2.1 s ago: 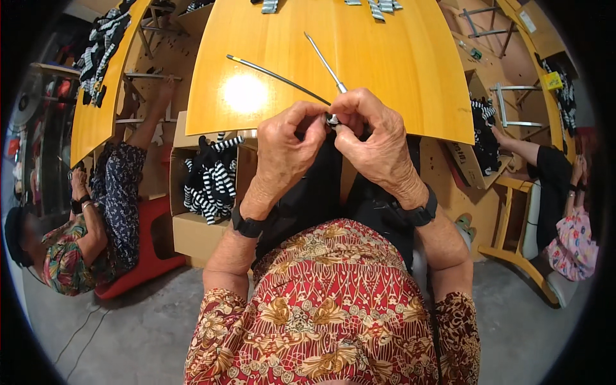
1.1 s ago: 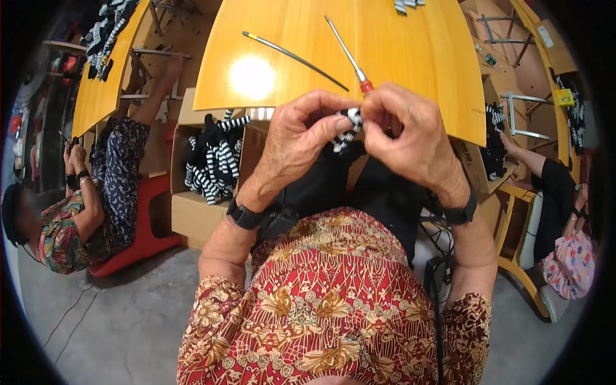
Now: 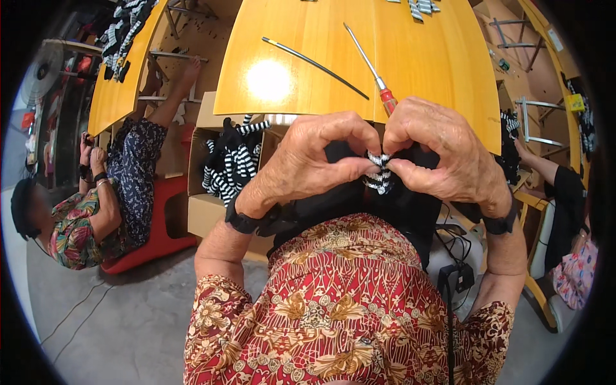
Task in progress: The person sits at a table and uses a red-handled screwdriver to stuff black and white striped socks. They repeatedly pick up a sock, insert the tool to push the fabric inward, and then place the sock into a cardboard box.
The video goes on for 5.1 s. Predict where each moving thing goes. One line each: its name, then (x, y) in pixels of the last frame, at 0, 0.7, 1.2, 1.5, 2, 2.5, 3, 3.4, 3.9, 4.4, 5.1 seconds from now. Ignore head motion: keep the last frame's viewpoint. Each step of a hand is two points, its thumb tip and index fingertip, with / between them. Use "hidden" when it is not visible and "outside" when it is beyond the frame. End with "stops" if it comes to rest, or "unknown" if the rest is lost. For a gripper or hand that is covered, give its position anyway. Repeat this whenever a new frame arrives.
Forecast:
black and white striped sock: (377, 171) (373, 145) (366, 131) (365, 136) (332, 88) (318, 76) (323, 81) (334, 81) (329, 48) (322, 57) (297, 75)
red-handled screwdriver: (376, 76) (376, 76) (376, 76) (376, 76) (379, 75) (386, 138) (383, 149) (380, 143) (382, 128) (372, 130) (367, 151)
left hand: (370, 170)/(369, 151) (381, 173)/(387, 127) (376, 135)/(381, 129) (371, 112)/(379, 113) (307, 68)/(323, 67) (288, 55)/(303, 50) (303, 55)/(319, 57) (316, 50)/(327, 54) (221, 19)/outside outside outside
right hand: (402, 154)/(401, 146) (407, 147)/(411, 144) (397, 144)/(401, 138) (392, 126)/(400, 120) (392, 105)/(392, 78) (413, 173)/(400, 141) (403, 183)/(397, 152) (401, 179)/(393, 148) (403, 170)/(399, 142) (390, 172)/(388, 137) (375, 187)/(374, 149)

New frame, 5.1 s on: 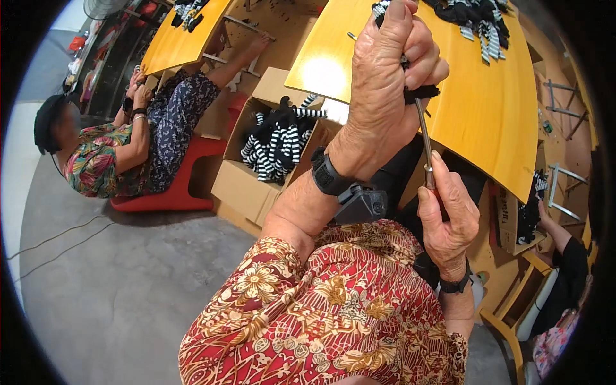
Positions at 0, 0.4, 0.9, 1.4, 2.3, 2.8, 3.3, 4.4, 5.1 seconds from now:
black and white striped sock: (408, 67) (379, 27) (406, 83) (405, 53) (399, 51) (405, 86) (407, 66) (410, 89) (403, 41)
red-handled screwdriver: (427, 154) (416, 144) (431, 157) (426, 147) (425, 124) (431, 130) (439, 129) (435, 150) (440, 138)
left hand: outside/(426, 7) (387, 29)/(419, 38) outside/(398, 3) outside/(407, 20) (387, 22)/(425, 38) (367, 7)/(398, 9) (382, 26)/(415, 28) (386, 8)/(385, 2) (420, 29)/(388, 11)
right hand: (424, 189)/(434, 153) (415, 180)/(424, 145) (429, 200)/(436, 166) (423, 189)/(434, 153) (429, 155)/(424, 126) (446, 171)/(444, 143) (447, 160)/(444, 135) (443, 198)/(449, 169) (449, 176)/(449, 152)

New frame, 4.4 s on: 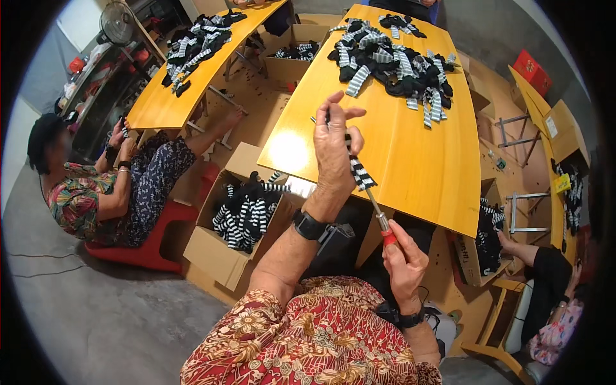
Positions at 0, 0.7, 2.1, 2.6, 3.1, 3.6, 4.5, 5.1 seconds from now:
black and white striped sock: (356, 167) (353, 128) (365, 155) (372, 162) (361, 151) (386, 152) (381, 158) (365, 143)
red-handled screwdriver: (378, 212) (382, 201) (391, 213) (389, 220) (389, 214) (398, 209) (402, 214) (390, 200)
left hand: (340, 105)/(341, 97) (365, 118)/(343, 103) (339, 110)/(357, 105) (375, 123)/(343, 101) (333, 113)/(346, 106) (383, 132)/(382, 134) (377, 144)/(375, 142) (353, 123)/(362, 117)
right hand: (389, 248)/(393, 225) (393, 230)/(392, 211) (397, 243)/(400, 222) (391, 234)/(393, 215) (393, 238)/(399, 217) (396, 230)/(407, 209) (401, 230)/(408, 212) (395, 232)/(399, 211)

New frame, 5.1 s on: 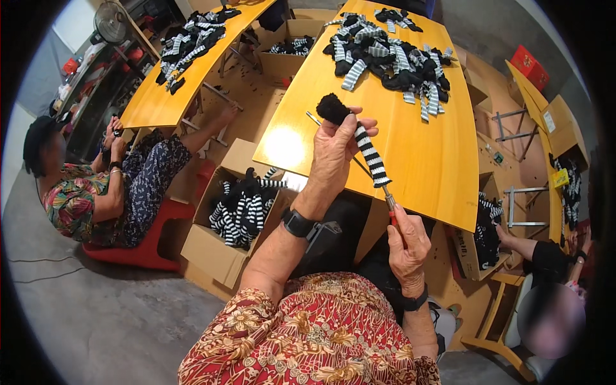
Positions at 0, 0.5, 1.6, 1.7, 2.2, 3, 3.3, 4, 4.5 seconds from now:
black and white striped sock: (362, 138) (379, 152) (360, 166) (360, 158) (365, 155) (361, 164) (364, 161) (358, 166) (357, 173)
red-handled screwdriver: (388, 195) (393, 212) (394, 218) (396, 216) (389, 215) (394, 216) stops
left hand: (350, 117)/(359, 111) (375, 136)/(384, 134) (359, 131)/(372, 133) (335, 122)/(349, 119) (349, 119)/(357, 119) (346, 125)/(347, 135) (345, 127)/(343, 137) (336, 127)/(339, 127) (333, 139)/(331, 135)

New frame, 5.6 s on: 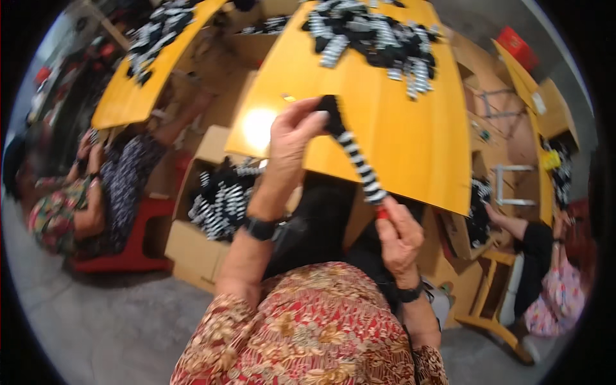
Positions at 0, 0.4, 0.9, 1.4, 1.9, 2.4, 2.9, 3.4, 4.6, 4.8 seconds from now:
black and white striped sock: (349, 146) (367, 143) (348, 144) (335, 139) (342, 123) (359, 125) (362, 122) (350, 154) (369, 148) (374, 145)
red-handled screwdriver: (380, 210) (388, 212) (381, 212) (371, 201) (381, 185) (377, 190) (394, 181) (400, 214) (399, 216) (405, 217)
left hand: (324, 113)/(322, 101) (345, 127)/(347, 115) (319, 102)/(331, 101) (312, 108)/(321, 107) (316, 95)/(321, 92) (344, 110)/(335, 104) (331, 120)/(320, 89) (333, 135)/(335, 107) (356, 132)/(359, 135) (331, 114)/(337, 107)
right hand: (385, 219)/(387, 197) (388, 217)/(394, 196) (385, 228)/(389, 202) (380, 225)/(382, 202) (391, 209)/(392, 185) (375, 200)/(382, 179) (395, 199)/(398, 174) (409, 223)/(400, 202) (399, 224)/(403, 201) (407, 226)/(407, 202)

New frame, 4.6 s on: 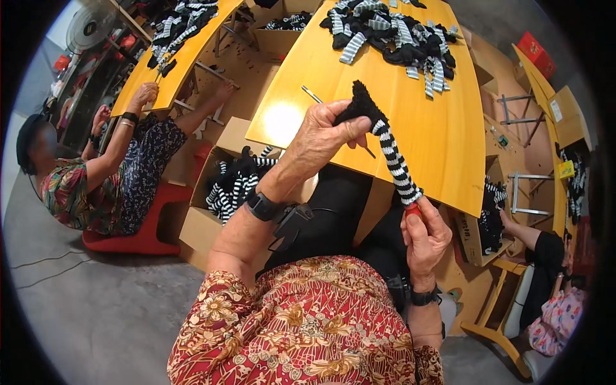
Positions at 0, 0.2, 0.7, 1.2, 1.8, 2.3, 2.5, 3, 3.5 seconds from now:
black and white striped sock: (383, 138) (388, 135) (388, 135) (364, 143) (370, 139) (389, 143) (387, 140) (377, 142) (368, 145)
red-handled screwdriver: (412, 209) (418, 210) (413, 206) (400, 201) (398, 201) (405, 201) (402, 194) (414, 199) (409, 205)
left hand: (370, 121)/(374, 125) (347, 103)/(353, 97) (364, 120)/(365, 113) (340, 104)/(351, 100) (349, 117)/(352, 109) (372, 127)/(370, 114) (370, 127)/(370, 118) (360, 106)/(363, 110) (346, 99)/(357, 99)
right hand: (411, 217)/(416, 194) (419, 219)/(420, 195) (416, 215)/(417, 192) (402, 216)/(399, 196) (397, 210)/(403, 189) (400, 208)/(409, 189) (401, 200)/(409, 181) (415, 208)/(417, 186) (411, 218)/(412, 194)

